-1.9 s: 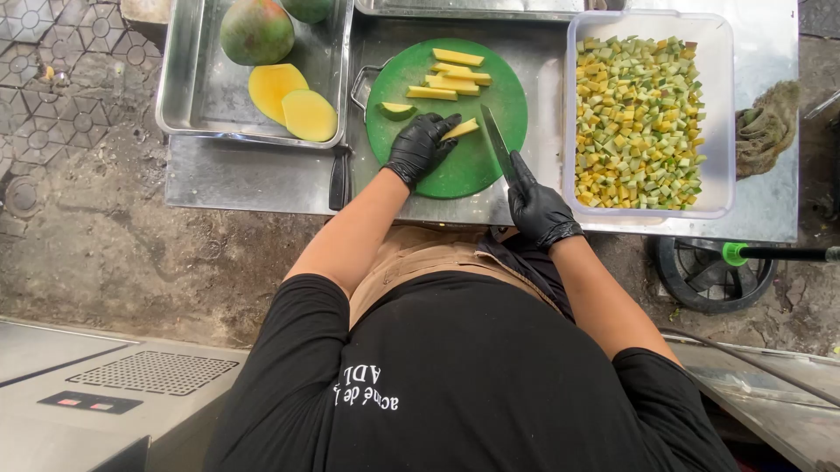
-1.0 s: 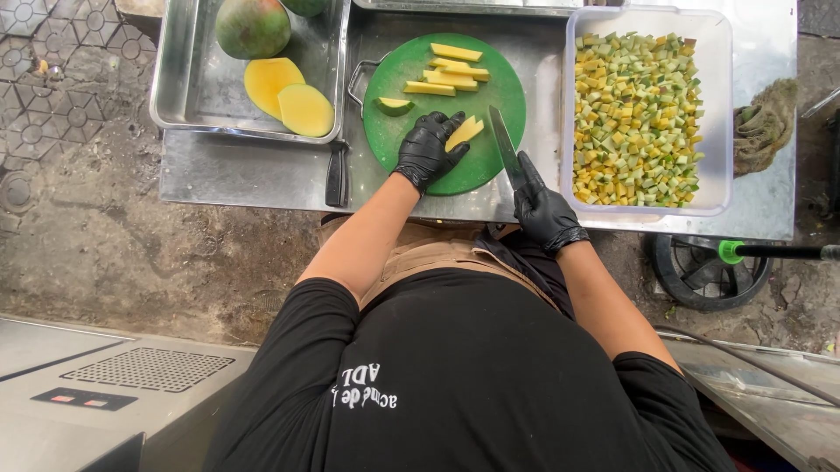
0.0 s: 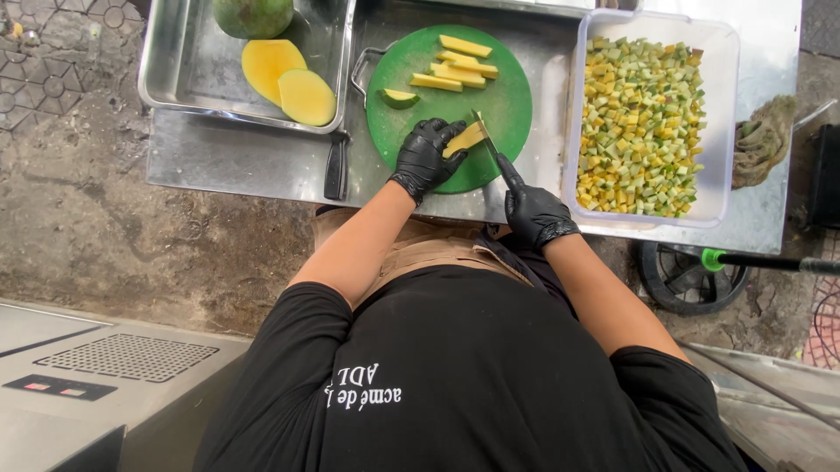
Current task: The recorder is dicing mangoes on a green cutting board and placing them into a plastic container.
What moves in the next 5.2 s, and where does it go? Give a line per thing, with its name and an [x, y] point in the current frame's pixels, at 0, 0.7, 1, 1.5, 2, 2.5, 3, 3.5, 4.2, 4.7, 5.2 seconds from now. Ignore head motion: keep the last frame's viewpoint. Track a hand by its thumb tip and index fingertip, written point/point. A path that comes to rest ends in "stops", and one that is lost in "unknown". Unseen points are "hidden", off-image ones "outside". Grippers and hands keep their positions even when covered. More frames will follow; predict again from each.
kitchen knife with black handle: [496, 155] [493, 155] [489, 159] [486, 158] [479, 165] [474, 170] [476, 162] [481, 161] [483, 176] [511, 174] [494, 147]
left hand: [463, 153]/[463, 124] [462, 163]/[456, 124] [459, 163]/[455, 132] [458, 168]/[448, 131] [453, 166]/[443, 137] [449, 163]/[440, 139] [446, 159]/[442, 138] [450, 164]/[451, 155] [448, 159]/[442, 152] [491, 199]/[479, 127] [486, 179]/[446, 97]
right hand: [510, 196]/[503, 152] [513, 199]/[505, 156] [512, 202]/[500, 158] [514, 205]/[502, 161] [509, 211]/[494, 167] [502, 213]/[490, 169] [504, 209]/[492, 163] [506, 208]/[499, 164] [511, 216]/[500, 176] [532, 220]/[508, 186] [519, 188]/[507, 153]

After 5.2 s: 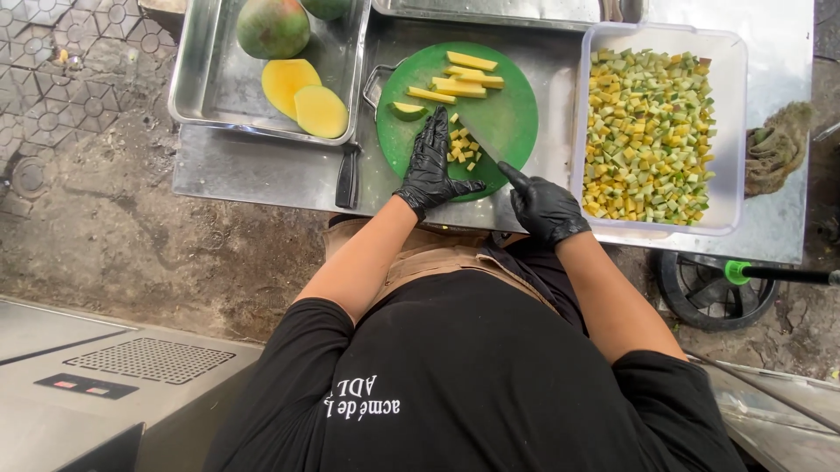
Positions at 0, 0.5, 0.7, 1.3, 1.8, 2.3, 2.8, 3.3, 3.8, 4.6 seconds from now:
kitchen knife with black handle: [490, 155] [493, 163] [484, 155] [706, 165] [508, 178] [521, 163] [682, 166] [496, 168] [486, 161] [476, 164]
bunch of yellow mango strips: [462, 146] [481, 146] [478, 131] hidden hidden hidden hidden hidden hidden hidden
green-skinned mango wedge: [408, 110] [408, 110] [408, 110] [408, 110] [408, 110] [426, 118] [445, 127] [459, 138] stops
left hand: [483, 187]/[442, 108] [494, 149]/[480, 103] [482, 139]/[487, 112] [682, 94]/[694, 75] [447, 155]/[450, 135] [449, 110]/[443, 86] [441, 140]/[444, 123] [459, 155]/[458, 132] [455, 156]/[454, 136] [448, 155]/[446, 141]
right hand: [515, 195]/[502, 160] [501, 200]/[505, 169] [490, 194]/[490, 165] [687, 205]/[723, 178] [528, 214]/[528, 184] [539, 206]/[533, 175] [671, 232]/[680, 220] [516, 212]/[510, 170] [510, 206]/[499, 163] [509, 210]/[491, 168]

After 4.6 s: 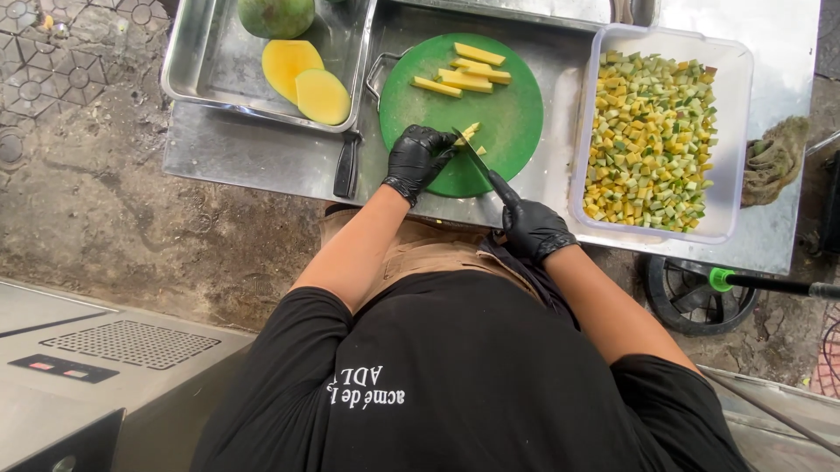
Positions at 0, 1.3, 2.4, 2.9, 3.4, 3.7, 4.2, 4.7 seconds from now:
kitchen knife with black handle: [482, 167] [487, 166] [735, 173] [718, 214] [680, 229] [630, 210] [548, 178] [506, 162]
bunch of yellow mango strips: [454, 84] [454, 84] [454, 84] [454, 84] [469, 84] [474, 87] [468, 135] [468, 133]
left hand: [454, 156]/[453, 141] [465, 157]/[464, 108] [471, 178]/[485, 155] [578, 156]/[589, 144] [457, 89]/[469, 58] [464, 101]/[480, 68] [468, 152]/[474, 117] [474, 146]/[474, 115]
right hand: [512, 215]/[497, 172] [499, 202]/[506, 172] [700, 227]/[729, 190] [688, 265]/[730, 236] [662, 269]/[712, 242] [604, 245]/[640, 208] [561, 236]/[569, 196] [522, 199]/[521, 163]

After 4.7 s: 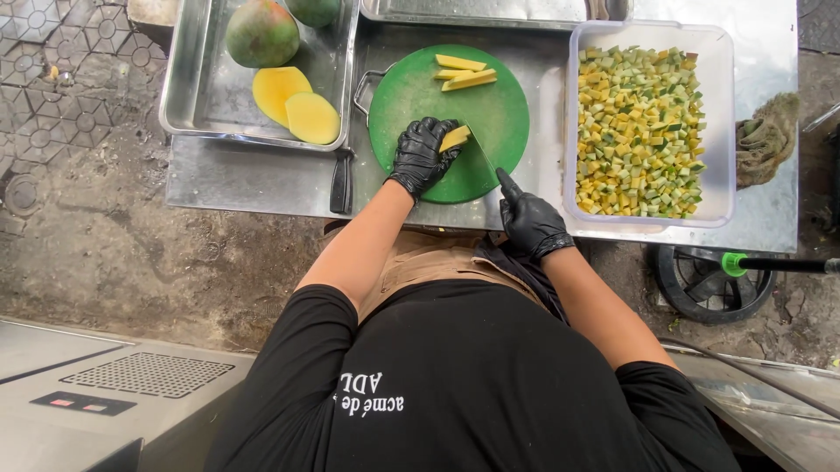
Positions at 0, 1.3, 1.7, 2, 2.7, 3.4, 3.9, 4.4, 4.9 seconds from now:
kitchen knife with black handle: [490, 164] [469, 164] [469, 159] [468, 162] [457, 161] [447, 164] [442, 163] [441, 166] [501, 162]
left hand: [457, 151]/[455, 121] [439, 157]/[438, 129] [438, 162]/[431, 128] [437, 158]/[433, 130] [427, 167]/[415, 131] [421, 163]/[413, 139] [420, 163]/[410, 145] [417, 162]/[409, 148] [451, 156]/[424, 111]
right hand: [509, 199]/[505, 163] [492, 210]/[480, 165] [497, 206]/[484, 162] [493, 206]/[479, 164] [489, 207]/[475, 164] [478, 203]/[462, 162] [475, 207]/[457, 166] [472, 206]/[457, 166] [509, 199]/[515, 167]

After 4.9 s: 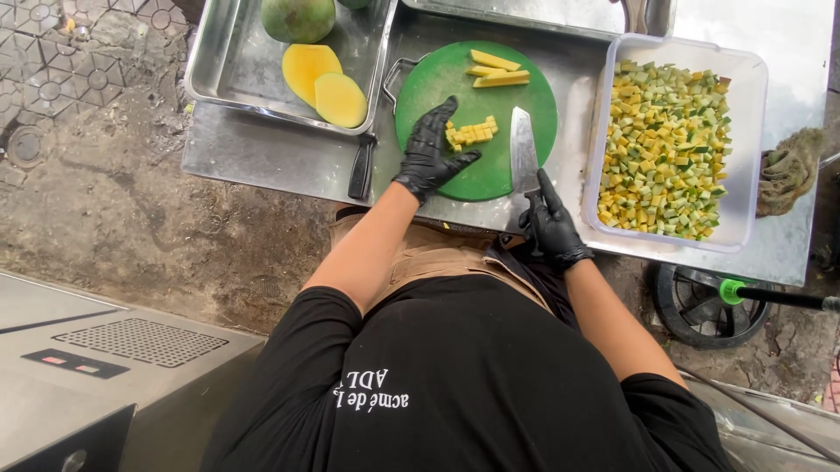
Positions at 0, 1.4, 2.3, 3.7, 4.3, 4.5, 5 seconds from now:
kitchen knife with black handle: [524, 164] [678, 198] [514, 157] [659, 172] [522, 172] [521, 164] [518, 166]
pair of yellow mango strips: [501, 79] [501, 79] [501, 79] [499, 132] [481, 144] stops
left hand: [475, 154]/[453, 105] [678, 47]/[683, 43] [503, 124]/[510, 96] [503, 143]/[507, 114] [481, 157]/[484, 132] [482, 156]/[485, 133] [459, 165]/[471, 134]
right hand: [529, 202]/[537, 171] [663, 246]/[690, 218] [522, 193]/[527, 160] [645, 240]/[655, 203] [539, 220]/[541, 180] [533, 218]/[531, 178] [532, 217]/[531, 177]

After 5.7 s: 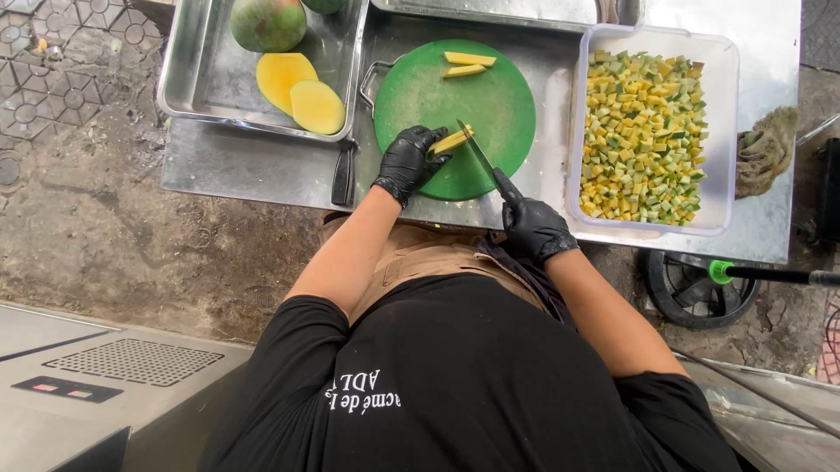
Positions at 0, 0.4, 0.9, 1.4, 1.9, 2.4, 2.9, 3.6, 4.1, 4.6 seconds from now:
kitchen knife with black handle: [484, 161] [478, 162] [473, 162] [467, 170] [462, 169] [464, 172] [464, 171] [465, 170] [469, 168] [453, 170]
left hand: [446, 160]/[445, 132] [443, 158]/[442, 129] [443, 162]/[436, 133] [439, 160]/[433, 141] [425, 154]/[425, 144] [421, 164]/[416, 145] [428, 166]/[421, 142] [422, 157]/[415, 138] [434, 147]/[425, 131] [418, 154]/[414, 144]
right hand: [508, 210]/[499, 169] [505, 214]/[492, 172] [503, 214]/[492, 169] [495, 218]/[482, 174] [495, 222]/[484, 174] [494, 224]/[484, 180] [495, 218]/[483, 180] [497, 220]/[483, 178] [499, 219]/[489, 176] [486, 216]/[474, 175]

